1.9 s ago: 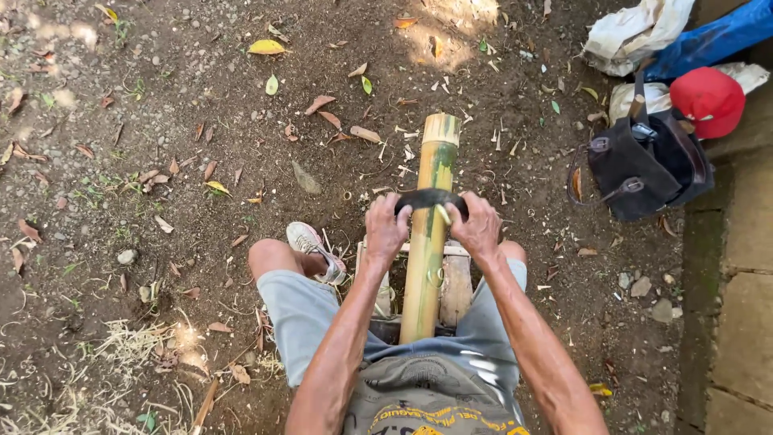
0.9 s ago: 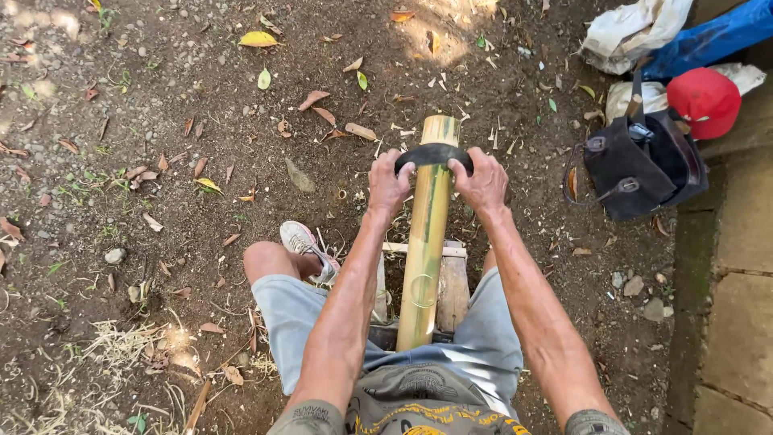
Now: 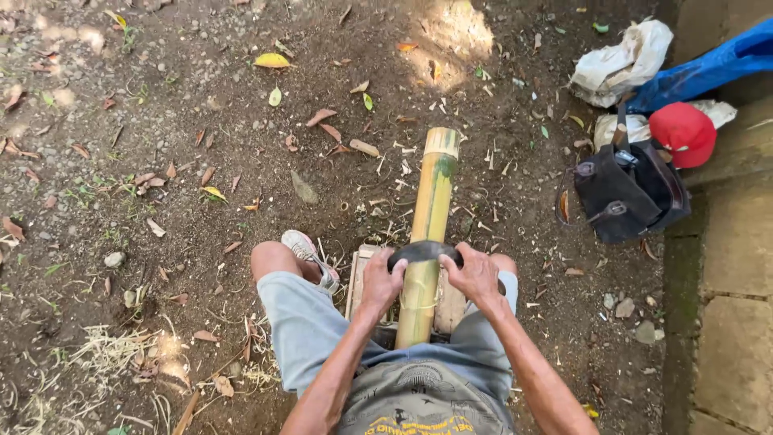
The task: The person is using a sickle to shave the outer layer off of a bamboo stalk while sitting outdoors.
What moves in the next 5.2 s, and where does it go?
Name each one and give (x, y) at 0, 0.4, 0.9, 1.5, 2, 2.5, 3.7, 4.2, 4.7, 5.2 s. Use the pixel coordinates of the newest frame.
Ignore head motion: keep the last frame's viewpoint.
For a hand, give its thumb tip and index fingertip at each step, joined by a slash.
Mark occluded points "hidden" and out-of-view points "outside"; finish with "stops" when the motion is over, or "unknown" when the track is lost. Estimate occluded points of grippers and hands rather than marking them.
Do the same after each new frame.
dark curved sickle: (425, 250) (435, 176) (431, 177) (424, 259) (437, 169) (431, 175) (434, 169) (422, 263) (437, 182) (427, 189)
left hand: (402, 260)/(394, 257) (412, 183)/(405, 181) (412, 188)/(404, 184) (401, 269)/(394, 261) (417, 178)/(409, 179) (412, 188)/(403, 181) (411, 179)/(404, 175) (397, 273)/(393, 272) (415, 191)/(410, 193) (406, 197)/(402, 195)
right hand: (442, 257)/(457, 257) (454, 184)/(464, 189) (449, 186)/(463, 185) (442, 267)/(455, 272) (455, 176)/(471, 178) (450, 187)/(464, 185) (451, 177)/(467, 177) (444, 262)/(460, 264) (457, 189)/(473, 192) (447, 198)/(463, 196)

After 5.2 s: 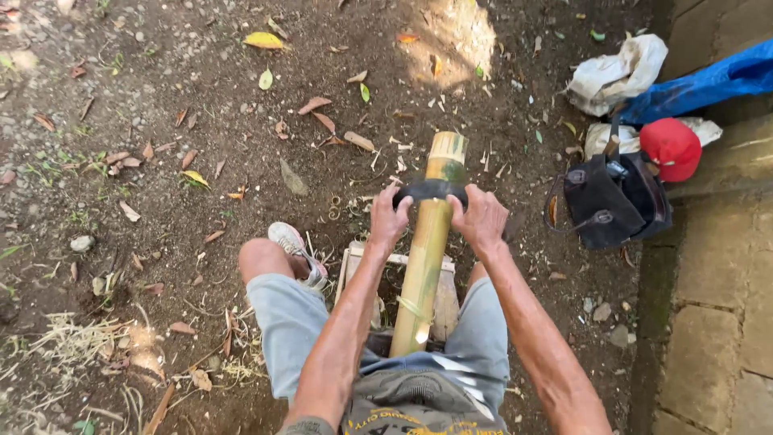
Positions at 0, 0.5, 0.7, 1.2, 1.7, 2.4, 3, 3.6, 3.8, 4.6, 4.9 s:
dark curved sickle: (430, 188) (421, 259) (430, 221) (434, 165) (423, 234) (415, 280) (446, 231) (442, 163) (440, 174) (441, 212) (447, 164)
left hand: (408, 196)/(403, 193) (397, 270)/(390, 271) (409, 231)/(402, 234) (411, 174)/(405, 178) (401, 244)/(395, 243) (442, 235)/(436, 225) (433, 231)/(412, 230) (422, 169)/(413, 167) (420, 177)/(412, 172) (419, 219)/(410, 218) (424, 171)/(418, 171)
right hand: (451, 199)/(467, 199) (441, 267)/(458, 270) (453, 229)/(469, 235) (450, 171)/(467, 172) (444, 242)/(459, 245) (429, 285)/(442, 274) (453, 242)/(462, 240) (455, 171)/(463, 178) (452, 184)/(462, 188) (459, 218)/(469, 224) (462, 173)/(470, 178)

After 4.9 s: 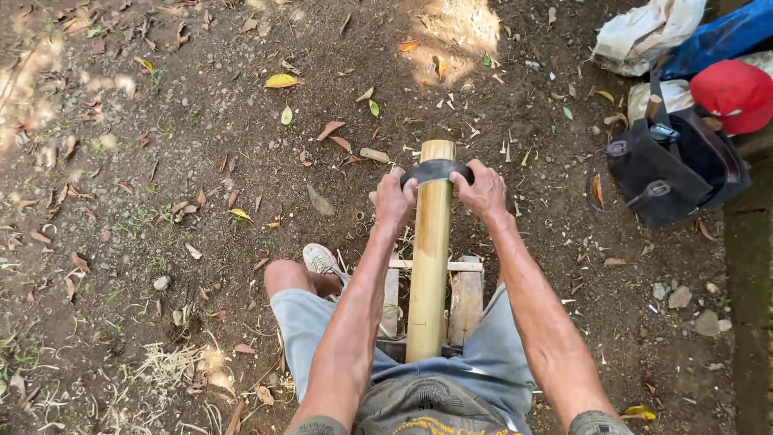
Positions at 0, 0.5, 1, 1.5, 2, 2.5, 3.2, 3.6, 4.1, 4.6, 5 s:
dark curved sickle: (436, 169) (434, 191) (427, 277) (433, 198) (433, 187) (427, 292) (430, 176) (427, 197) (424, 289) (433, 193) (432, 182)
left hand: (412, 180)/(406, 181) (412, 200)/(404, 200) (403, 288)/(395, 286) (408, 208)/(403, 211) (410, 196)/(403, 195) (402, 307)/(394, 304) (406, 186)/(402, 192) (405, 206)/(398, 207) (399, 302)/(391, 302) (409, 200)/(403, 204) (409, 191)/(401, 191)
right hand: (454, 176)/(465, 179) (450, 199)/(464, 200) (446, 280)/(459, 275) (452, 202)/(468, 207) (451, 192)/(465, 194) (444, 291)/(457, 289) (451, 183)/(461, 186) (449, 203)/(462, 205) (443, 294)/(456, 286) (454, 200)/(470, 202) (449, 193)/(467, 193)

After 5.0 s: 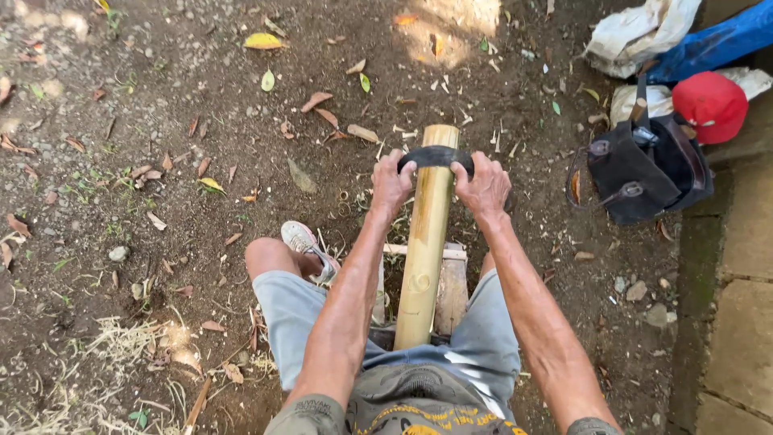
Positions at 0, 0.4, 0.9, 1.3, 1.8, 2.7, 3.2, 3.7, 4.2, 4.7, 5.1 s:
dark curved sickle: (436, 156) (425, 241) (431, 218) (431, 154) (423, 223) (431, 163) (422, 200) (422, 266) (432, 167) (421, 214) (424, 278)
left hand: (412, 164)/(403, 164) (399, 250)/(392, 245) (408, 229)/(402, 231) (408, 163)/(402, 164) (400, 233)/(394, 229) (408, 175)/(403, 177) (400, 211)/(396, 208) (397, 276)/(390, 273) (409, 177)/(405, 181) (402, 228)/(400, 221) (397, 277)/(395, 280)
right hand: (454, 169)/(471, 170) (445, 248)/(461, 248) (456, 225)/(471, 229) (451, 163)/(467, 167) (446, 232)/(460, 233) (450, 171)/(467, 173) (442, 208)/(460, 209) (441, 275)/(457, 273) (451, 175)/(469, 178) (442, 225)/(459, 228) (440, 285)/(456, 284)

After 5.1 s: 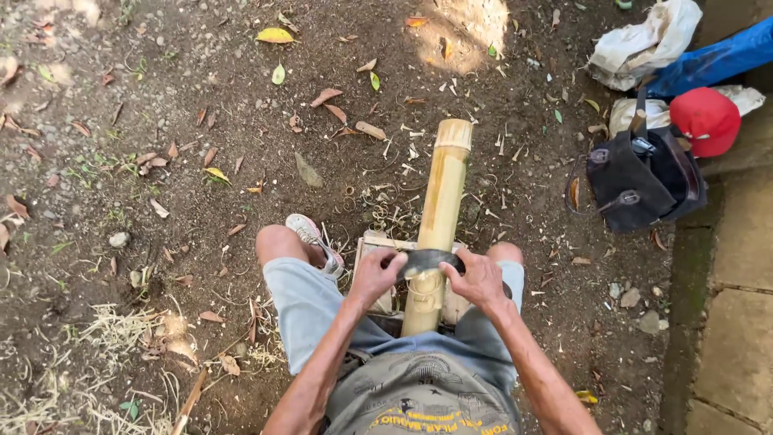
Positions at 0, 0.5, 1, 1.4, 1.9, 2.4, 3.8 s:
dark curved sickle: (429, 260) (425, 271) (448, 218) (452, 153) (454, 160) (443, 234) (440, 244)
left hand: (403, 257)/(400, 262) (452, 220)/(446, 207) (432, 213)/(421, 203) (429, 159)/(423, 154) (430, 167)/(426, 159) (418, 245)/(411, 242) (416, 258)/(408, 256)
right hand: (445, 266)/(460, 265) (438, 269)/(449, 259) (458, 228)/(470, 231) (471, 161)/(479, 168) (468, 172)/(482, 175) (459, 243)/(468, 245) (457, 251)/(473, 253)

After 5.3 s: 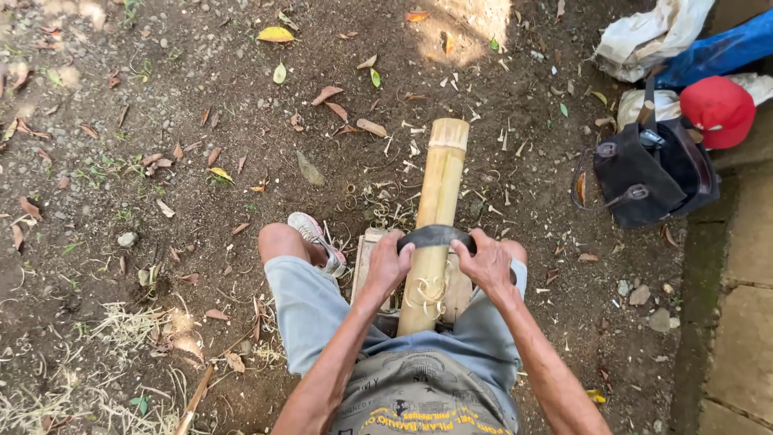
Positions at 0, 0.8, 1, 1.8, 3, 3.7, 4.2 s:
dark curved sickle: (436, 234) (447, 152) (444, 189) (449, 173) (439, 237) (445, 142) (435, 251)
left hand: (410, 245)/(402, 244) (421, 162)/(417, 161) (417, 197)/(412, 193) (424, 183)/(418, 181) (412, 246)/(404, 246) (421, 156)/(416, 150) (408, 257)/(406, 253)
right hand: (456, 243)/(468, 244) (465, 160)/(480, 164) (465, 197)/(478, 200) (466, 183)/(486, 187) (456, 248)/(475, 251) (460, 152)/(482, 157) (452, 258)/(474, 259)

